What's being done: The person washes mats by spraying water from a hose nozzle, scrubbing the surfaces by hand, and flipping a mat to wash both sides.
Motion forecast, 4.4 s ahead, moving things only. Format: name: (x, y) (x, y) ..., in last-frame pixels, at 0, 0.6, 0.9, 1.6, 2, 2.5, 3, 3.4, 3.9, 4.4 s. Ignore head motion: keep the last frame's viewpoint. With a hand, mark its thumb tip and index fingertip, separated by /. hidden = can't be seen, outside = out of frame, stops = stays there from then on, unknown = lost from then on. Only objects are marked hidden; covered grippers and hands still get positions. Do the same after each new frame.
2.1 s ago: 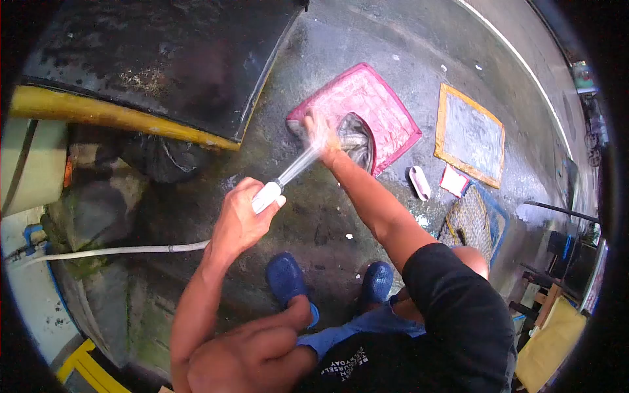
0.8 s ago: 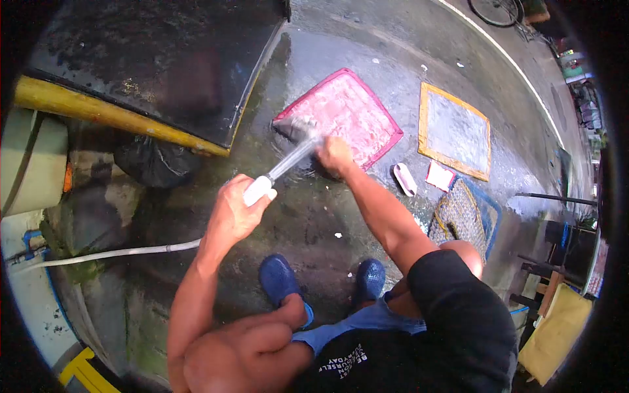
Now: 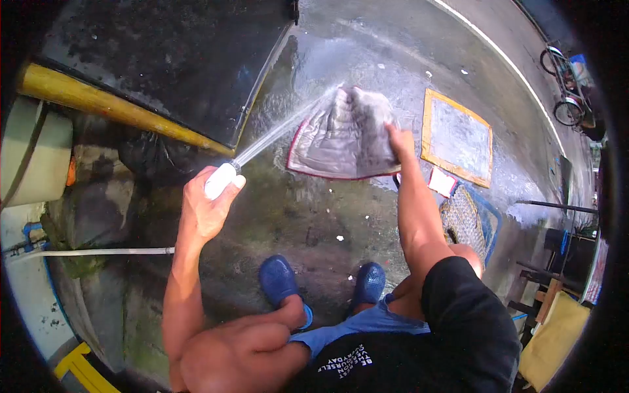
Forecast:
white hose spray nozzle: (220, 180) (242, 173) (242, 175) (232, 195) (216, 180) (238, 179) (247, 182) (233, 185) (234, 179) (240, 175)
pink mat with grey underside: (346, 136) (348, 138) (344, 138) (352, 134) (327, 141) (254, 191) (261, 194) stops
grey mat with orange border: (458, 138) (458, 138) (458, 138) (458, 138) (458, 138) (458, 138) (458, 138) (457, 137) (465, 132) (371, 123)
left hand: (241, 178)/(227, 185) (260, 176)/(247, 174) (261, 178)/(249, 176) (251, 200)/(236, 200) (242, 183)/(227, 190) (265, 178)/(248, 183) (273, 188)/(256, 185) (258, 187)/(244, 186) (259, 183)/(245, 182) (264, 178)/(252, 177)
right hand: (386, 129)/(397, 130) (319, 162)/(330, 138) (315, 162)/(328, 137) (338, 116)/(341, 122) (281, 154)/(279, 149) (217, 202)/(223, 197) (419, 147)/(425, 152) (427, 143)/(428, 145) (445, 121)/(449, 126) (315, 138)/(316, 135)

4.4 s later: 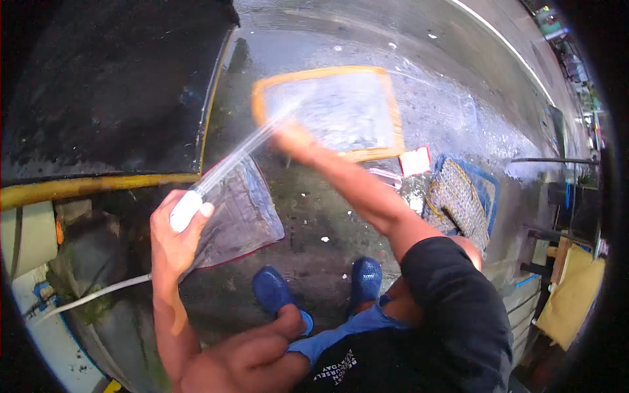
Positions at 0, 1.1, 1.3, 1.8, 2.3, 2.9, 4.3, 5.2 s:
white hose spray nozzle: (186, 209) (196, 218) (202, 215) (233, 215) (243, 225) (235, 193) (221, 193) (220, 199)
grey mat with orange border: (332, 113) (266, 149) (277, 146) (334, 133) stops
pink and white scrub brush: (386, 178) (386, 178) (386, 178) (394, 179) (327, 150) (302, 139) (258, 154) (269, 131)
left hand: (209, 207)/(200, 207) (215, 219)/(206, 214) (222, 219)/(213, 212) (251, 221)/(240, 215) (265, 234)/(250, 232) (255, 196)/(241, 191) (236, 193)/(225, 191) (234, 199)/(224, 198)
right hand: (275, 143)/(276, 139) (311, 132)/(321, 135) (327, 130)/(337, 133) (389, 177)/(401, 170) (314, 162)/(319, 152) (297, 151)/(302, 145) (264, 150)/(267, 145) (265, 137)/(267, 136)

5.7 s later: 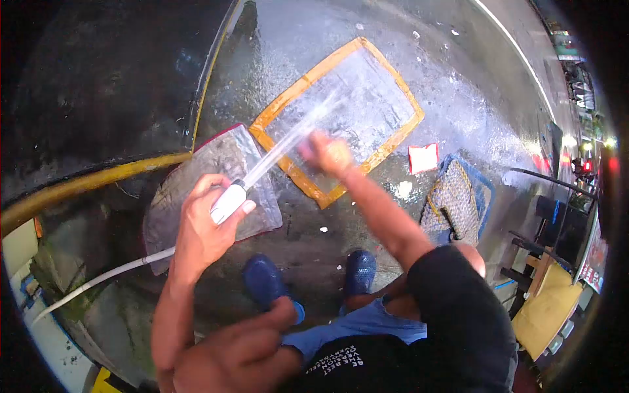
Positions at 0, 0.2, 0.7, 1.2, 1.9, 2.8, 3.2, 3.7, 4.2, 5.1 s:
white hose spray nozzle: (228, 202) (223, 208) (254, 213) (243, 218) (243, 215) (248, 199) (236, 200) (241, 198) (232, 197) (239, 195)
pink and white scrub brush: (311, 147) (353, 112) (312, 164) (368, 136) (358, 142) (402, 120) (361, 118) (318, 147) (312, 131) (276, 134)
left hand: (247, 206)/(233, 201) (243, 210)/(229, 205) (273, 222)/(258, 213) (265, 225)/(249, 216) (272, 223)/(254, 214) (275, 206)/(255, 197) (263, 206)/(244, 198) (266, 205)/(249, 196) (256, 201)/(239, 194) (259, 203)/(245, 196)
right hand: (305, 145)/(316, 140) (343, 112)/(352, 116) (307, 169)/(316, 161) (361, 135)/(370, 140) (350, 142)/(360, 150) (387, 120)/(396, 118) (347, 121)/(357, 125) (313, 152)/(324, 146) (308, 142)/(318, 135) (272, 142)/(281, 138)

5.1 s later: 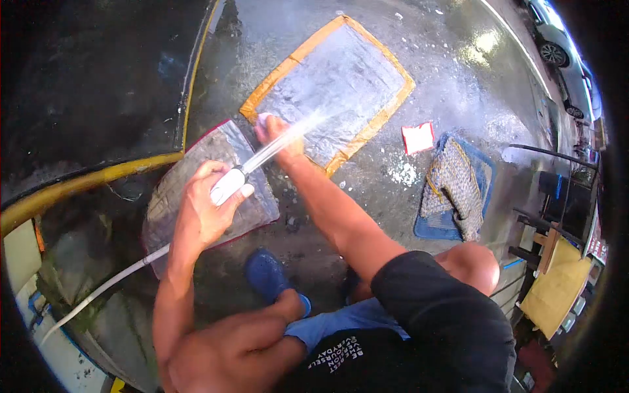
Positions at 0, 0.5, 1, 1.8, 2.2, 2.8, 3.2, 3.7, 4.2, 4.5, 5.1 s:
white hose spray nozzle: (228, 186) (218, 190) (209, 194) (236, 159) (233, 130) (280, 116) (302, 93) (260, 83) (249, 77) (267, 72) (257, 73)
grey mat with orange border: (330, 95) (321, 84) stops
pink and white scrub brush: (264, 125) (233, 97) (351, 94) (394, 60) (387, 92) (387, 93) (377, 55) (364, 46) (365, 31) (290, 47) (349, 23)
left hand: (248, 192)/(234, 186) (237, 195)/(223, 192) (229, 196)/(217, 190) (287, 165)/(254, 159) (298, 135)/(250, 147) (317, 131)/(284, 130) (327, 102)/(302, 97) (288, 85)/(267, 84) (277, 77)/(255, 78) (295, 74)/(269, 73) (284, 74)/(261, 74)
right hand: (261, 133)/(270, 128) (234, 107)/(244, 98) (345, 94)/(354, 97) (392, 73)/(396, 62) (383, 105)/(389, 91) (385, 104)/(390, 88) (378, 64)/(382, 56) (358, 44)/(359, 44) (364, 26)/(365, 33) (291, 51)/(295, 53) (343, 22)/(348, 25)

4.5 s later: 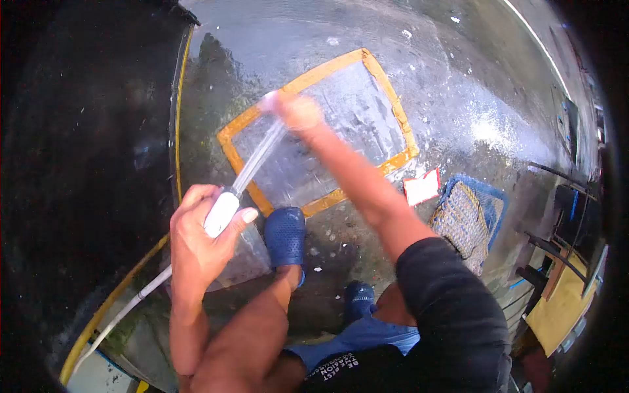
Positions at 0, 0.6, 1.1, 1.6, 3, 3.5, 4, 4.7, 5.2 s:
white hose spray nozzle: (222, 213) (214, 215) (224, 220) (234, 216) (244, 236) (245, 245) (259, 239) (239, 244) (225, 241)
pink and white scrub brush: (272, 102) (343, 58) (389, 101) (398, 92) (403, 122) (427, 128) (390, 123) (374, 83) (379, 75)
left hand: (251, 214)/(227, 207) (240, 215)/(220, 209) (255, 221)/(231, 218) (267, 216)/(241, 216) (276, 242)/(253, 234) (275, 246)/(251, 239) (291, 244)/(264, 237) (273, 248)/(246, 238) (259, 243)/(233, 238)
right hand: (272, 109)/(280, 106) (334, 59)/(342, 59) (388, 100)/(396, 105) (396, 93)/(397, 91) (397, 128)/(402, 132) (420, 125)/(422, 134) (390, 128)/(397, 132) (372, 87)/(376, 88) (376, 75)/(384, 79)

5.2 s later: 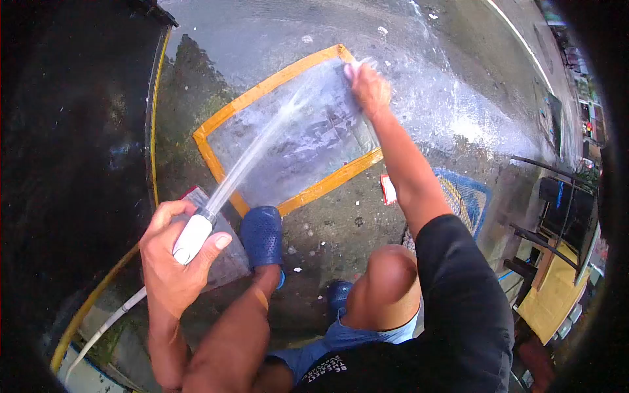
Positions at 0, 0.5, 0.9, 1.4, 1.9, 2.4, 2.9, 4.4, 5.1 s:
white hose spray nozzle: (193, 238) (204, 241) (205, 239) (225, 241) (202, 324) (208, 359) (189, 340) (227, 243) (179, 244)
pink and white scrub brush: (353, 72) (349, 66) (365, 83) (369, 113) (345, 134) (347, 117) (338, 121) (265, 188) (258, 111)
left hand: (227, 239)/(202, 235) (234, 242)/(213, 238) (239, 238)/(213, 234) (262, 241)/(230, 233) (264, 320)/(219, 305) (241, 361)/(216, 351) (216, 344)/(194, 334) (251, 250)/(223, 253) (197, 243)/(178, 239)
right hand: (350, 71)/(358, 76) (337, 69)/(351, 73) (357, 82)/(368, 87) (363, 117)/(374, 120) (341, 144)/(352, 133) (342, 120)/(349, 119) (315, 126)/(326, 126) (268, 192)/(275, 183) (252, 115)/(263, 115)

